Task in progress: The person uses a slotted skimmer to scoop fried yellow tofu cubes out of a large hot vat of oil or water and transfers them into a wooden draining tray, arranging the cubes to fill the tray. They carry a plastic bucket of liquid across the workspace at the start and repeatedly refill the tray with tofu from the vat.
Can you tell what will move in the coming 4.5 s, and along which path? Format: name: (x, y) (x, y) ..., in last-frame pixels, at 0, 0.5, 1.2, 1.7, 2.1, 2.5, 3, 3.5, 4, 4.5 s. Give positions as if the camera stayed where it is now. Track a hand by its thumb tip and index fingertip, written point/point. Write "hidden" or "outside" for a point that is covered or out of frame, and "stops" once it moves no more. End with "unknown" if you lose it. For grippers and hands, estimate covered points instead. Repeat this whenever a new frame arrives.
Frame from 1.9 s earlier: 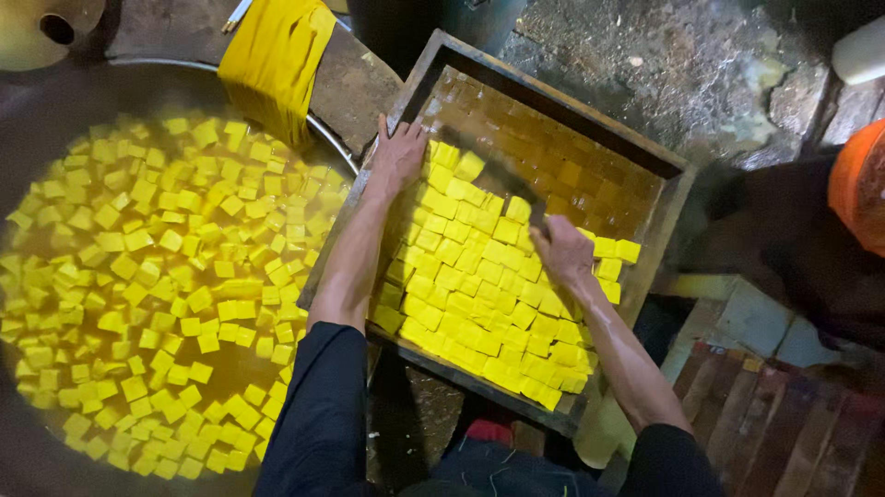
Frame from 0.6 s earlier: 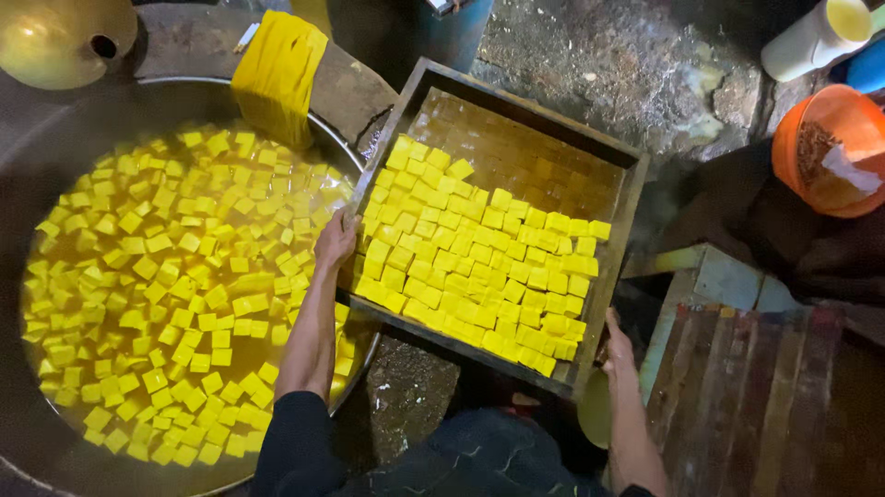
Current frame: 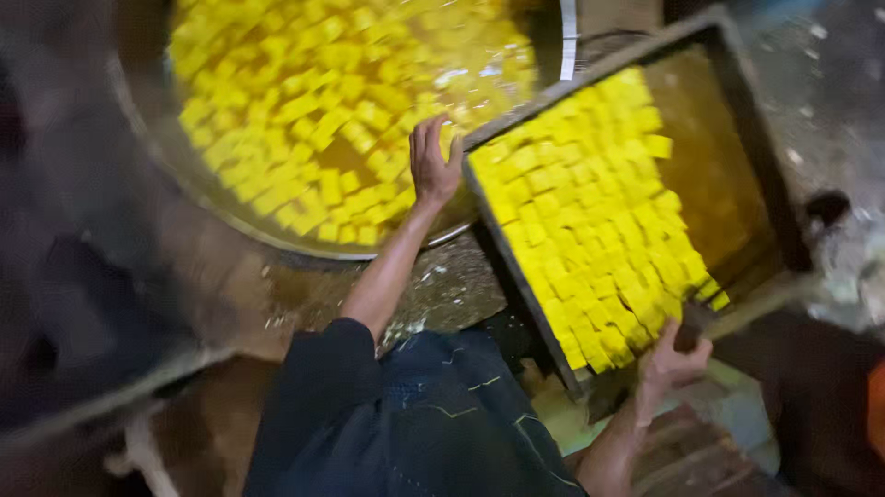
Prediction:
black slotted skimmer: (719, 283) (377, 180) (329, 106) (634, 221) (690, 245) (717, 258) (702, 284) (689, 232) (527, 183) (401, 177)
scoop of yellow tofu cubes: hidden hidden (294, 52) (624, 152) (671, 202) (677, 208) (664, 209) (671, 195) hidden hidden
left hand: (461, 134)/(444, 109) (377, 229)/(357, 208) (379, 242)/(361, 225) (363, 245)/(353, 232) (487, 219)/(487, 202) (653, 182)/(688, 161) (665, 179)/(681, 175) (592, 237)/(598, 218) (381, 236)/(369, 216) (373, 253)/(347, 226)
right hand: (668, 318)/(678, 324) (397, 199)/(418, 202) (340, 139)/(348, 146) (637, 262)/(643, 258) (697, 281)/(708, 287) (704, 308)/(718, 313) (693, 340)/(707, 342) (687, 294)/(702, 292) (541, 222)/(539, 217) (419, 201)/(439, 204)

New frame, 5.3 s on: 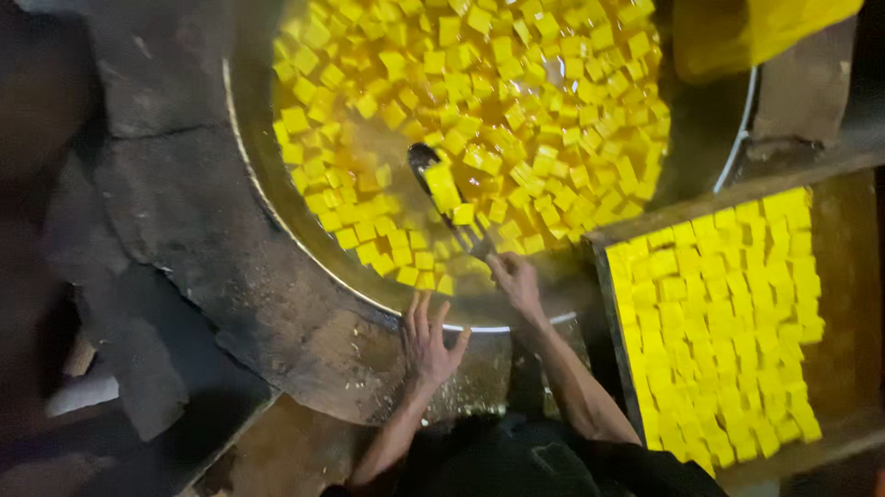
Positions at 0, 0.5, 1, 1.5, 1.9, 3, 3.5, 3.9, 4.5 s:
black slotted skimmer: (460, 221) (463, 204) (487, 153) (774, 396) (815, 411) (769, 468) (498, 220) (470, 195) (708, 305)
scoop of yellow tofu cubes: (445, 189) (444, 176) (470, 94) (773, 354) (782, 393) hidden hidden hidden hidden
yellow tofu cube: hidden hidden hidden hidden hidden hidden hidden (449, 146) (738, 237)
left hand: (466, 328)/(445, 301) (461, 327)/(439, 303) (442, 317)/(425, 294) (474, 312)/(464, 295) (668, 358)/(680, 345) (661, 372)/(681, 354) (462, 303)/(443, 275) (465, 318)/(441, 289) (435, 310)/(421, 294)
right hand: (480, 249)/(485, 255) (467, 223)/(479, 230) (523, 222)/(517, 223) (761, 444)/(752, 436) (801, 455)/(811, 462) outside/(708, 495) (529, 272)/(530, 274) (474, 219)/(487, 229) (677, 383)/(673, 373)

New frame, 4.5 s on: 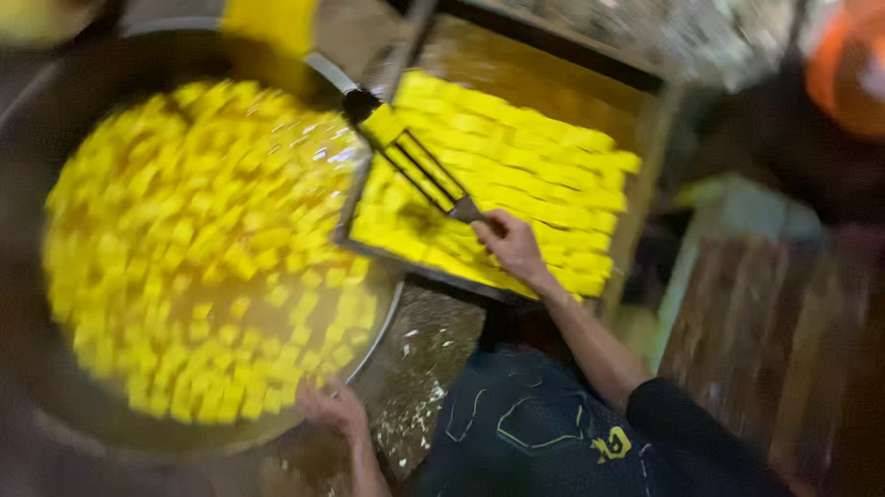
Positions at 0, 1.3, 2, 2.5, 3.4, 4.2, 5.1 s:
black slotted skimmer: (426, 173) (718, 216) (293, 282) (267, 316) (264, 308) (258, 275) (243, 232)
scoop of yellow tofu cubes: hidden hidden hidden hidden (247, 304) (241, 269) (227, 222)
left hand: (329, 370)/(310, 372) (608, 203)/(621, 183) (320, 350)/(287, 350) (343, 347)/(311, 346) (350, 351)/(319, 349) (346, 355)/(323, 352) (330, 372)/(309, 369)
right hand: (476, 230)/(479, 225) (706, 291)/(696, 286) (341, 275)/(354, 271) (261, 316)/(280, 308) (272, 306)/(296, 307) (274, 286)/(297, 279) (298, 250)/(305, 255)

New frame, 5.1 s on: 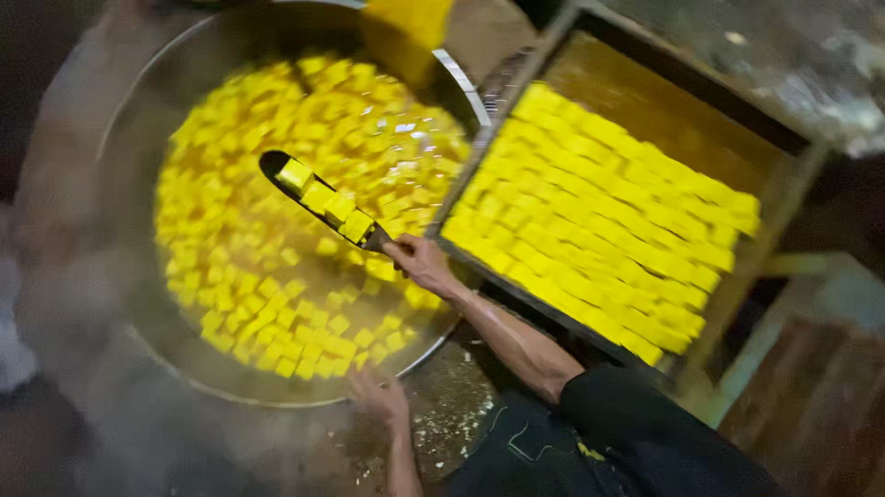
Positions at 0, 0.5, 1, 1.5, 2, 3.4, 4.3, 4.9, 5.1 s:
black slotted skimmer: (339, 214) (626, 120) (607, 96) (671, 134) (653, 147) hidden (342, 265) (336, 280) (347, 270)
scoop of yellow tofu cubes: (326, 200) (624, 107) (575, 97) hidden hidden hidden hidden hidden hidden
scoop of yellow tofu cubes: hidden hidden hidden hidden hidden hidden hidden (285, 276) (306, 265)
left hand: (381, 365)/(363, 356) (437, 305)/(422, 296) (471, 260)/(463, 250) (569, 89)/(570, 66) (551, 132)/(567, 99) (349, 354)/(324, 351) (402, 344)/(378, 334) (401, 348)/(379, 341) (394, 350)/(376, 344)
right hand: (386, 243)/(388, 248) (651, 147)/(657, 158) (630, 135)/(644, 130) (697, 174)/(697, 164) (674, 191)/(682, 184) unknown

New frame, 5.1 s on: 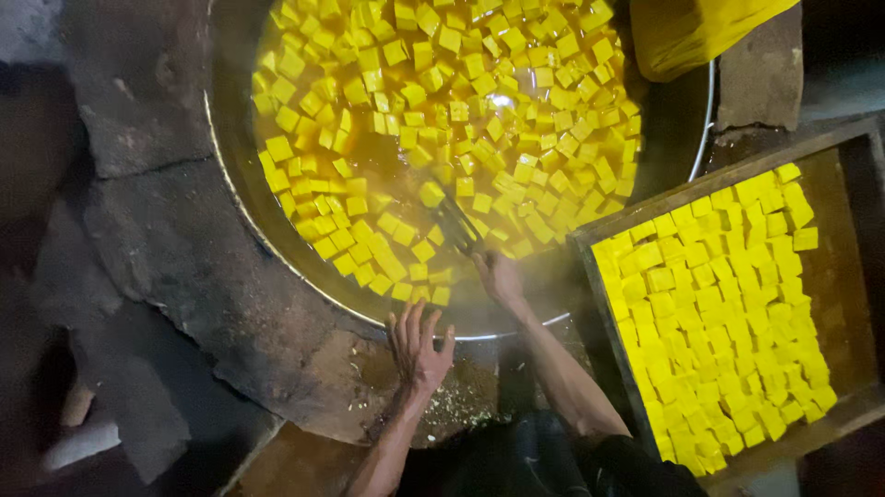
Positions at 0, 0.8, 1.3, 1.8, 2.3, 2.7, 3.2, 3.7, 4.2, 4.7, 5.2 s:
black slotted skimmer: (454, 221) (493, 184) (801, 364) (808, 327) (796, 476) (749, 310) (472, 250) (428, 201) (396, 172) (458, 238) (480, 170)
scoop of yellow tofu cubes: (430, 195) (473, 111) (846, 338) (807, 306) (807, 306) hidden hidden hidden hidden hidden hidden
scoop of yellow tofu cubes: hidden hidden hidden hidden hidden hidden hidden (394, 165) (369, 135) (444, 213) (482, 149)
left hand: (450, 328)/(436, 311) (412, 324)/(402, 313) (489, 320)/(486, 304) (609, 353)/(610, 338) (784, 351)/(794, 316) (632, 312)/(625, 287) (461, 319)/(436, 294) (467, 336)/(447, 318) (460, 336)/(443, 321) (452, 337)/(439, 324) (421, 332)/(412, 318)
right hand: (465, 246)/(479, 255) (520, 248)/(508, 245) (789, 419)/(776, 409) (800, 372)/(804, 373) (783, 492)/(767, 484) (713, 398)/(700, 389) (484, 268)/(499, 272) (437, 231)/(449, 229) (416, 198)/(424, 204) (457, 243)/(471, 245) (499, 242)/(494, 239)

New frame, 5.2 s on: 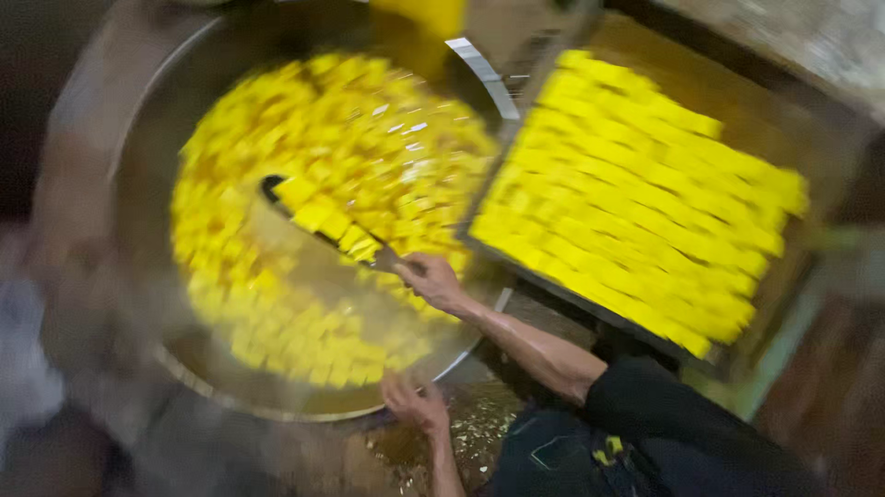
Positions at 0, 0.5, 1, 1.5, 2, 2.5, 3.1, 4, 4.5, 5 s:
black slotted skimmer: (339, 232) (711, 171) (764, 156) (823, 297) (831, 307) (641, 283) (399, 253) (456, 182) (811, 214) (857, 289)
scoop of yellow tofu cubes: (326, 218) (699, 150) (738, 161) (739, 156) (742, 160) hidden hidden hidden hidden hidden
yellow tofu cube: hidden hidden hidden hidden hidden hidden hidden (412, 141) (800, 166) (811, 170)
left hand: (420, 372)/(406, 367) (413, 341)/(403, 337) (579, 231)/(575, 219) (745, 158)/(764, 127) (757, 149)/(763, 118) (697, 210)/(702, 179) (443, 326)/(402, 325) (422, 345)/(396, 344) (572, 265)/(559, 245) (769, 196)/(778, 164)
right hand: (394, 266)/(398, 265) (751, 222)/(765, 211) (825, 207)/(826, 187) (837, 357)/(828, 349) (850, 366)/(839, 362) (856, 317)/(842, 316) (445, 259)/(458, 268) (525, 242)/(522, 239) (829, 291)/(840, 285) (835, 355)/(835, 338)

